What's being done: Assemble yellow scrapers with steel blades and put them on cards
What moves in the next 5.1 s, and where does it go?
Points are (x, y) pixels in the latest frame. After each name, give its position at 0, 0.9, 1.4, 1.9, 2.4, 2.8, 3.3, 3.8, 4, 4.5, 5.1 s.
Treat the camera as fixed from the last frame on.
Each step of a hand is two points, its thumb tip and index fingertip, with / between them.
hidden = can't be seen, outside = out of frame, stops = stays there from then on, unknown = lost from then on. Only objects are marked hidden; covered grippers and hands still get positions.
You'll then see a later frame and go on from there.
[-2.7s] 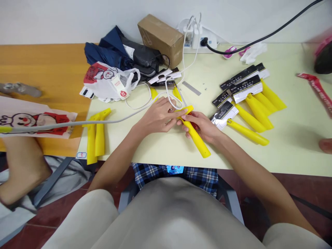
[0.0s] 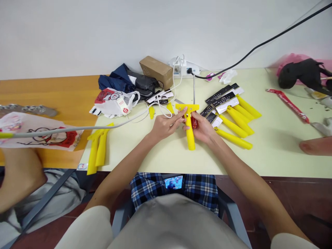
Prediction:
yellow scraper handle: (189, 127) (191, 125) (187, 133) stops
red-handled screwdriver: (194, 116) (194, 111) (187, 121) (185, 122) (185, 123) (184, 124) (185, 122) stops
steel scraper blade: hidden (172, 123) (172, 112) (176, 115) (175, 115) (176, 116) (177, 116) (177, 118) (177, 116) (177, 114) (175, 113)
left hand: (182, 121)/(186, 109) (174, 122)/(170, 121) (176, 112)/(169, 116) (180, 117)/(174, 120) (180, 115)/(173, 120) (182, 115)/(168, 123) (178, 114)/(172, 123) (179, 116)/(174, 121) (179, 116)/(172, 118) (180, 114)/(173, 118) (180, 112)/(170, 117)
right hand: (188, 112)/(186, 110) (192, 105)/(186, 109) (177, 121)/(177, 121) (174, 123)/(176, 124) (173, 124)/(175, 125) (173, 124)/(174, 126) (174, 123)/(176, 127) (174, 123)/(174, 126) (174, 123)/(175, 126) (175, 120)/(178, 125) (175, 121)/(178, 126)

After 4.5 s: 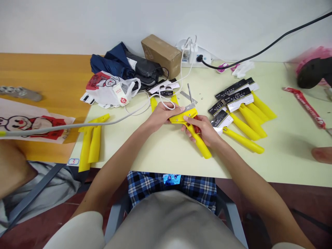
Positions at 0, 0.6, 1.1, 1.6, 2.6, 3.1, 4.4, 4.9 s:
left hand: (189, 110)/(179, 114) (189, 108)/(176, 113) (188, 111)/(178, 115) (190, 112)/(183, 114) (188, 109)/(184, 111) (188, 109)/(184, 110) (190, 108)/(185, 109) (188, 110)/(185, 107)

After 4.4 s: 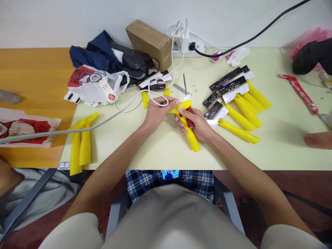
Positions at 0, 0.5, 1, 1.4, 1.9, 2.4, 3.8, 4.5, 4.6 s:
steel scraper blade: (180, 100) (178, 101) (175, 103) (175, 104) (177, 105) (176, 106) (178, 105) (181, 102) (180, 103)
left hand: (183, 101)/(178, 102) (181, 103)/(178, 100) (177, 104)/(172, 106) (177, 104)/(171, 108) (181, 105)/(176, 107) (179, 107)/(172, 110) (184, 104)/(181, 106) (181, 112)/(181, 102) (182, 113)/(182, 104)
right hand: (177, 110)/(179, 115) (176, 111)/(178, 114) (175, 113)/(177, 118) (175, 113)/(177, 117) (174, 115)/(178, 120) (174, 115)/(176, 122) (176, 110)/(177, 120) (181, 103)/(179, 116) (186, 98)/(179, 115)

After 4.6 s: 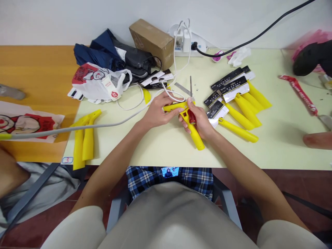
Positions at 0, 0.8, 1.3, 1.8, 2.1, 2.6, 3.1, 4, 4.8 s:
yellow scraper handle: (190, 127) (192, 118) (186, 120) stops
red-handled screwdriver: (192, 113) (195, 105) (188, 108) (189, 109) (191, 109) (192, 107) (193, 107) (189, 106) (190, 105)
left hand: (183, 111)/(183, 102) (150, 117)/(150, 107) (155, 155)/(153, 150) (145, 142)/(154, 139) (157, 121)/(162, 119) (165, 107)/(166, 98) (179, 107)/(176, 101) (180, 108)/(177, 102) (176, 104)/(174, 98)
right hand: (188, 96)/(180, 114) (192, 90)/(184, 107) (183, 95)/(180, 115) (182, 95)/(179, 113) (185, 94)/(181, 112) (187, 94)/(181, 114) (187, 96)/(179, 112) (184, 97)/(178, 113) (180, 103)/(180, 112)

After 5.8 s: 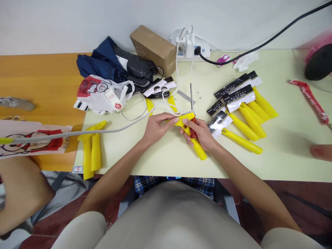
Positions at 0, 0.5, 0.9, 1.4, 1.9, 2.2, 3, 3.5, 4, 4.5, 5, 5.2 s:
yellow scraper handle: (191, 136) (202, 128) (196, 132) (193, 134) (193, 135) (195, 134) stops
red-handled screwdriver: (192, 120) (208, 113) (201, 117) (196, 121) (197, 120) (198, 119) stops
steel scraper blade: (184, 114) (200, 102) (191, 109) (187, 111) (188, 111) (185, 110) (185, 110) (183, 104) (181, 97) (189, 108) stops
left hand: (179, 121)/(179, 119) (167, 116)/(166, 113) (168, 114)/(167, 115) (174, 113)/(182, 112) (175, 113)/(180, 111) (181, 112)/(179, 110) (178, 120)/(175, 113) (169, 115)/(172, 115) (175, 106)/(172, 106) (183, 110)/(181, 110) (180, 113)/(179, 110) (181, 113)/(178, 111)
right hand: (182, 120)/(182, 127) (198, 109)/(197, 115) (190, 114)/(190, 118) (186, 118)/(186, 123) (186, 119)/(186, 123) (188, 118)/(187, 122) (189, 115)/(188, 120) (188, 116)/(188, 121) (187, 117)/(187, 123) stops

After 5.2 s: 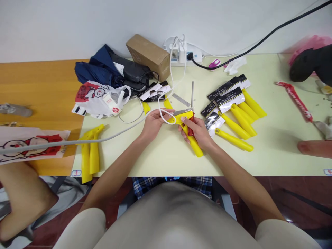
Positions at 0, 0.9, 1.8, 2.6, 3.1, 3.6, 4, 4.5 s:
left hand: (175, 115)/(173, 113) (176, 120)/(175, 116) (177, 122)/(175, 118) (180, 129)/(181, 117) (179, 125)/(179, 116) (178, 121)/(176, 114) (179, 119)/(177, 113) (177, 118)/(177, 113)
right hand: (180, 118)/(181, 125) (180, 119)/(181, 127) (179, 119)/(181, 127) (178, 120)/(178, 128) (176, 121)/(178, 129) (176, 123)/(178, 128) stops

